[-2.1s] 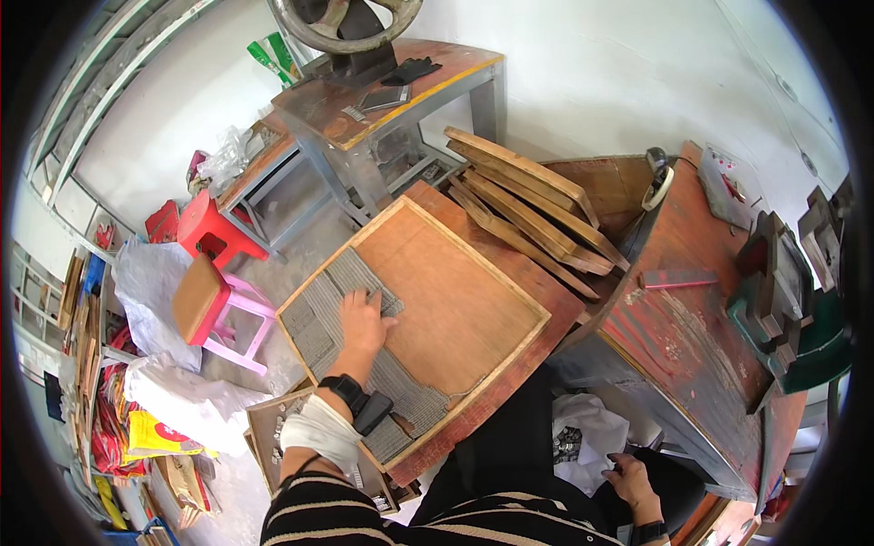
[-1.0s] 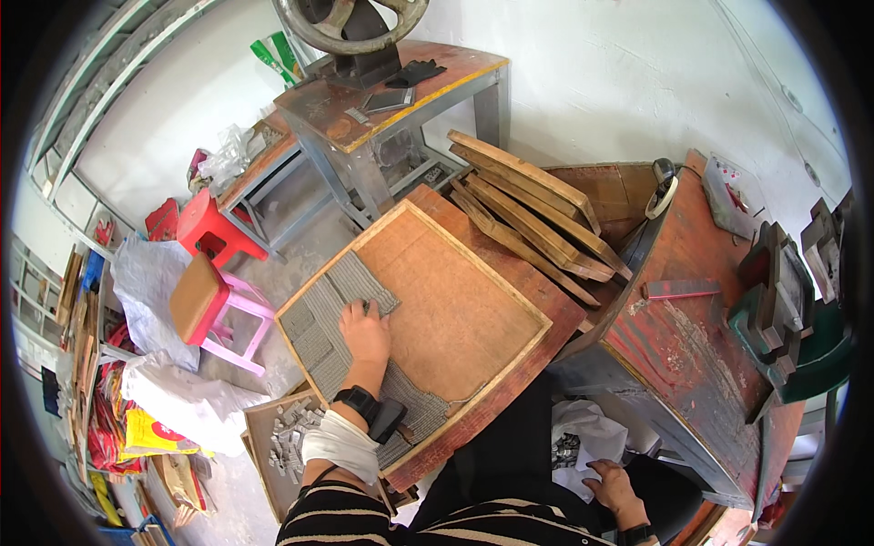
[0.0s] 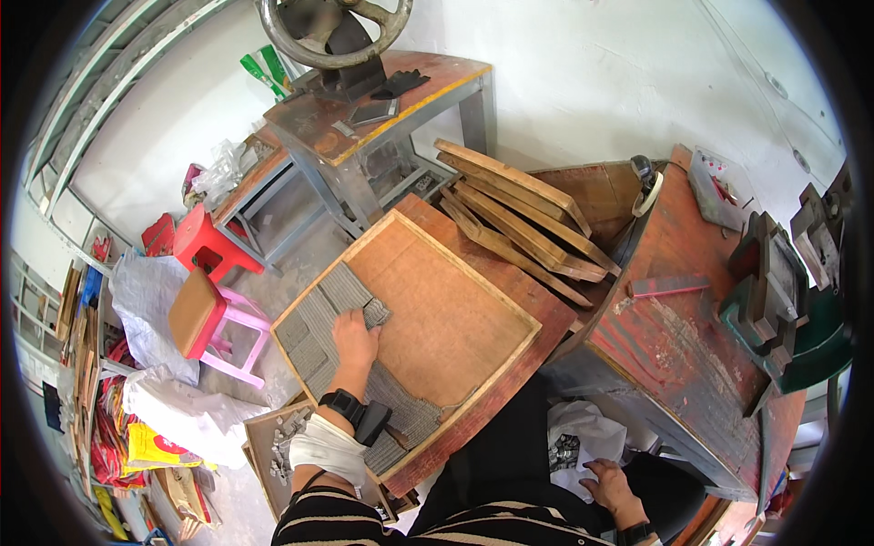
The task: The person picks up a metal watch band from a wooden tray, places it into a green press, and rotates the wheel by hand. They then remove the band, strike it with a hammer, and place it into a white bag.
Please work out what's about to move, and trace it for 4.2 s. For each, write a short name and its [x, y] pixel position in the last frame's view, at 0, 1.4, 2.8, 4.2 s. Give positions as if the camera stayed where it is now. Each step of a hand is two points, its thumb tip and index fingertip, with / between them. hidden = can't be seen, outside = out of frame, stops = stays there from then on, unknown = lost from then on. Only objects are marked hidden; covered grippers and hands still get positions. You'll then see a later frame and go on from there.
stack of metal watch bands: [374, 314] [707, 397] [785, 283] [785, 273]
flat red metal bar: [669, 287] [669, 287] hidden [783, 289]
left hand: [377, 328]/[360, 309] [686, 414]/[703, 379] [768, 294]/[776, 258] [765, 290]/[755, 256]
right hand: [579, 484]/[586, 467] [745, 439]/[769, 415] [784, 306]/[807, 288] [808, 367]/[813, 361]

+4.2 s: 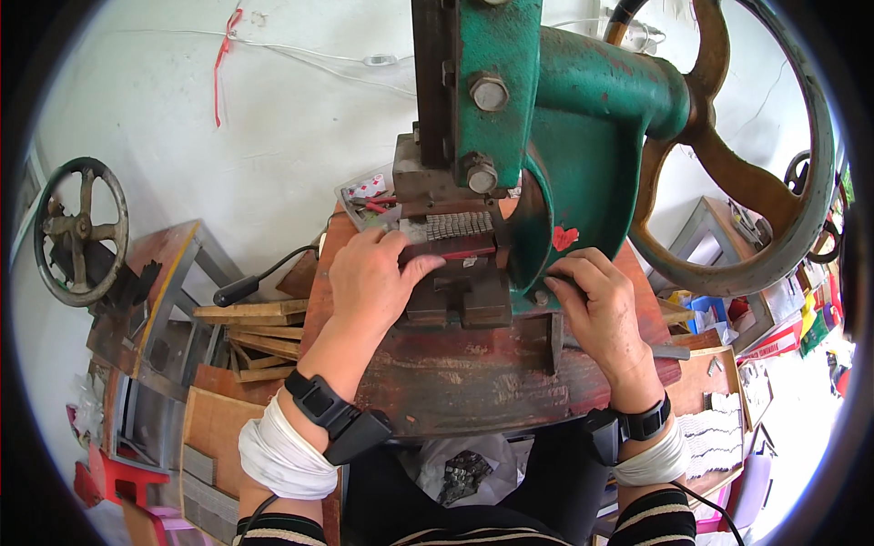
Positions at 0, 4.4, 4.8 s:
flat red metal bar: [444, 251] [445, 238] [380, 271]
left hand: [436, 264]/[409, 244] [451, 234]/[368, 209] [377, 270]/[313, 241]

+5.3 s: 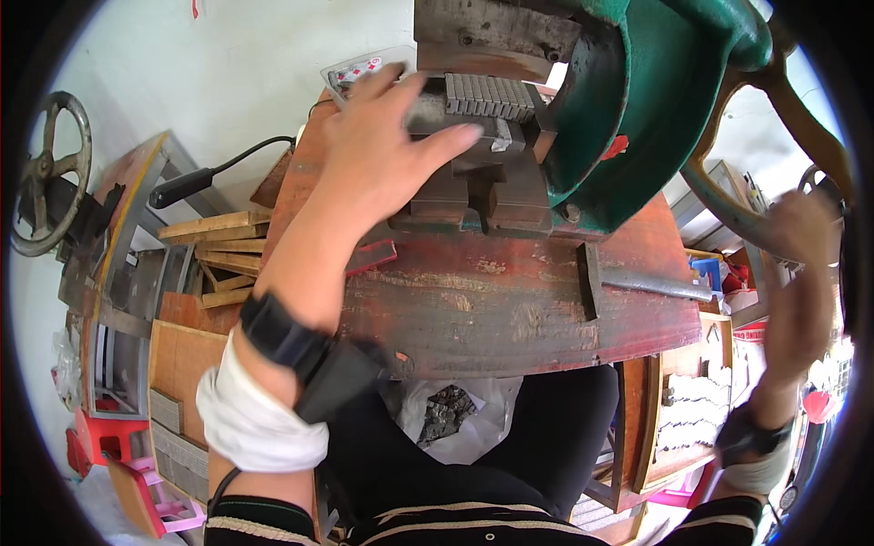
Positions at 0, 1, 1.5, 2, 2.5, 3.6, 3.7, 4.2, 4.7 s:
stack of metal watch bands: [488, 97] [476, 322] [479, 322] [481, 320] [491, 311] [507, 314] [504, 314] stops
left hand: [453, 123]/[408, 79] [469, 354]/[460, 297] [471, 348]/[467, 289] [471, 355]/[463, 293] [465, 341]/[466, 291] [495, 339]/[484, 297] [496, 341]/[485, 297] [498, 341]/[483, 294] [489, 341]/[478, 289]
right hand: [767, 268]/[771, 229] [520, 370]/[521, 311] [500, 351]/[495, 274] [502, 348]/[502, 271] [515, 347]/[517, 259] [539, 347]/[531, 248] [539, 349]/[531, 248] [540, 349]/[532, 251] [530, 344]/[527, 250]

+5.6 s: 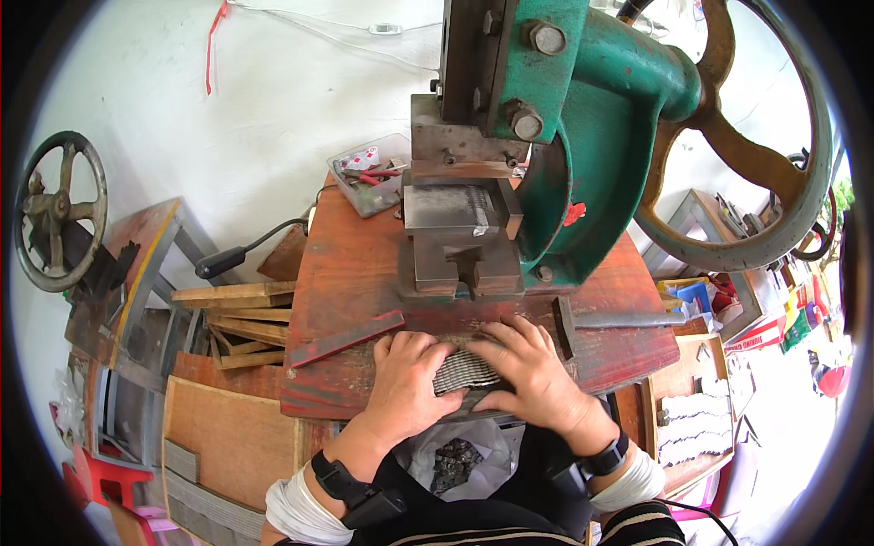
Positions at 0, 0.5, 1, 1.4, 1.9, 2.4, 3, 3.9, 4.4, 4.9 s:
stack of metal watch bands: [464, 370] [460, 368] [466, 368] [468, 367] [472, 365] [471, 362] [457, 353] [461, 339] stops
small bunch of metal watch bands: hidden hidden hidden hidden hidden hidden hidden [462, 370] [491, 374] [490, 364]
left hand: [459, 394]/[450, 350] [461, 393]/[450, 351] [462, 394]/[448, 351] [465, 398]/[453, 346] [473, 393]/[461, 346] [469, 391]/[459, 346] [444, 390]/[437, 374] [455, 386]/[441, 374] [470, 386]/[460, 352] [476, 376]/[470, 344]
right hand: [483, 401]/[473, 344] [488, 391]/[474, 361] [493, 387]/[485, 344] [479, 413]/[499, 330] [470, 416]/[492, 330] [491, 385]/[484, 338] [489, 381]/[485, 361] [484, 381]/[487, 356] [517, 391]/[508, 362] [521, 373]/[510, 342]

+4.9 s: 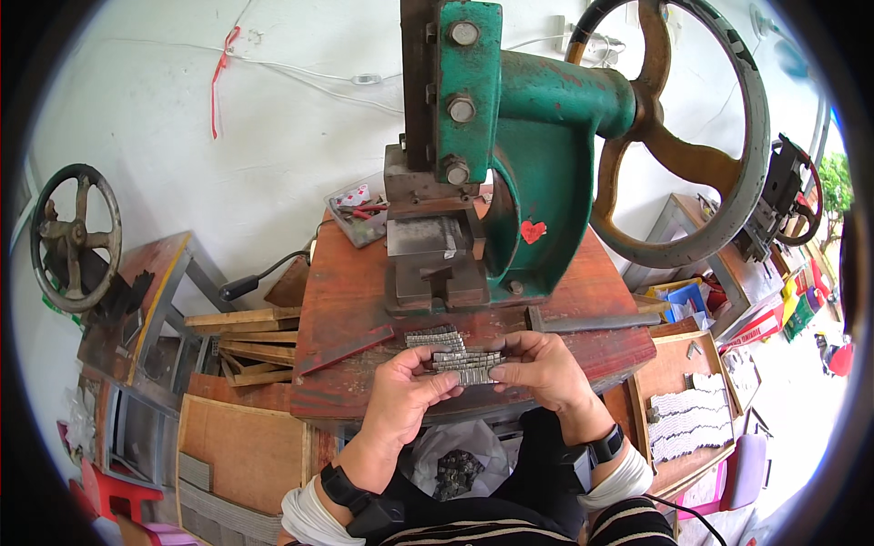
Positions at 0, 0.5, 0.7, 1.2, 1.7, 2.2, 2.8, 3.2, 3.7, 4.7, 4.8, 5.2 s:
small bunch of metal watch bands: [466, 366] [479, 365] [490, 366] [471, 455] hidden hidden hidden hidden hidden hidden hidden hidden
small bunch of metal watch bands: hidden hidden hidden hidden hidden [461, 371] [473, 376] [467, 401] [483, 375] [443, 369] [443, 361] [459, 388]
left hand: [453, 375]/[449, 350] [463, 382]/[458, 348] [473, 383]/[470, 346] [443, 436]/[437, 420] [431, 377]/[422, 356] [455, 376]/[453, 365] [458, 390]/[458, 365] [450, 414]/[449, 391] [457, 376]/[460, 363] [433, 376]/[432, 361] [432, 371]/[428, 354] [447, 396]/[445, 380]
right hand: [492, 372]/[483, 347] [509, 379]/[495, 343] [523, 375]/[508, 344] [487, 468]/[476, 444] [460, 369]/[463, 350] [483, 371]/[477, 355] [495, 388]/[488, 352] [490, 408]/[483, 376] [501, 389]/[496, 352] [466, 381]/[459, 354] [464, 367]/[460, 340] [478, 389]/[474, 359]

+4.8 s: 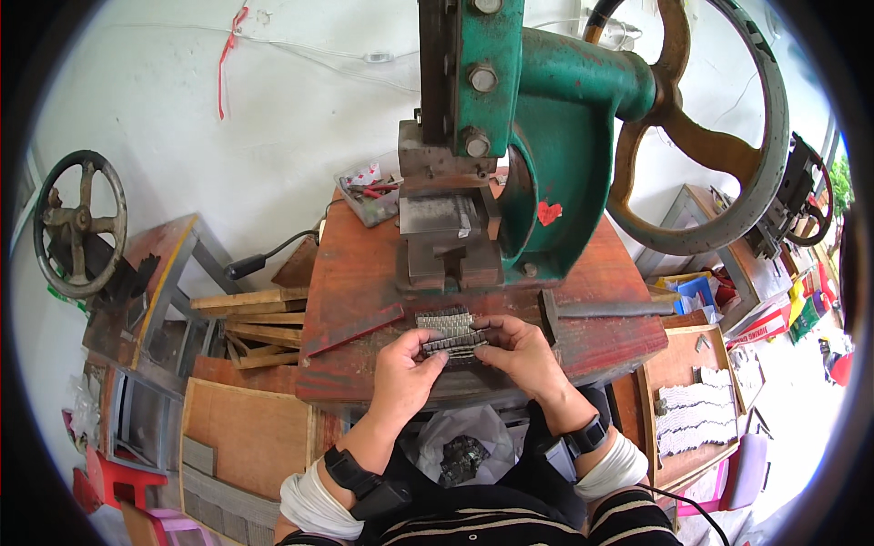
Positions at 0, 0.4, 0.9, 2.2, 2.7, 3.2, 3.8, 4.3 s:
small bunch of metal watch bands: [455, 344] [470, 372] [474, 427] hidden hidden hidden hidden hidden
single metal watch band: hidden hidden hidden [516, 367] [473, 368] [477, 370] [470, 377] [469, 377]
metal-handled hammer: [595, 310] [595, 310] [595, 310] [595, 310] [595, 310] [620, 298] [524, 381] [518, 384]
left hand: [443, 354]/[439, 337] [457, 380]/[456, 364] [461, 438]/[460, 423] [493, 378]/[492, 368] [468, 378]/[468, 368] [475, 376]/[470, 371] [472, 379]/[466, 375] [473, 378]/[465, 376]
right hand: [476, 350]/[472, 322] [490, 374]/[486, 343] [507, 420]/[508, 394] [546, 363]/[544, 339] [532, 345]/[531, 325] [617, 306]/[603, 285] [525, 389]/[510, 353] [517, 392]/[506, 354]

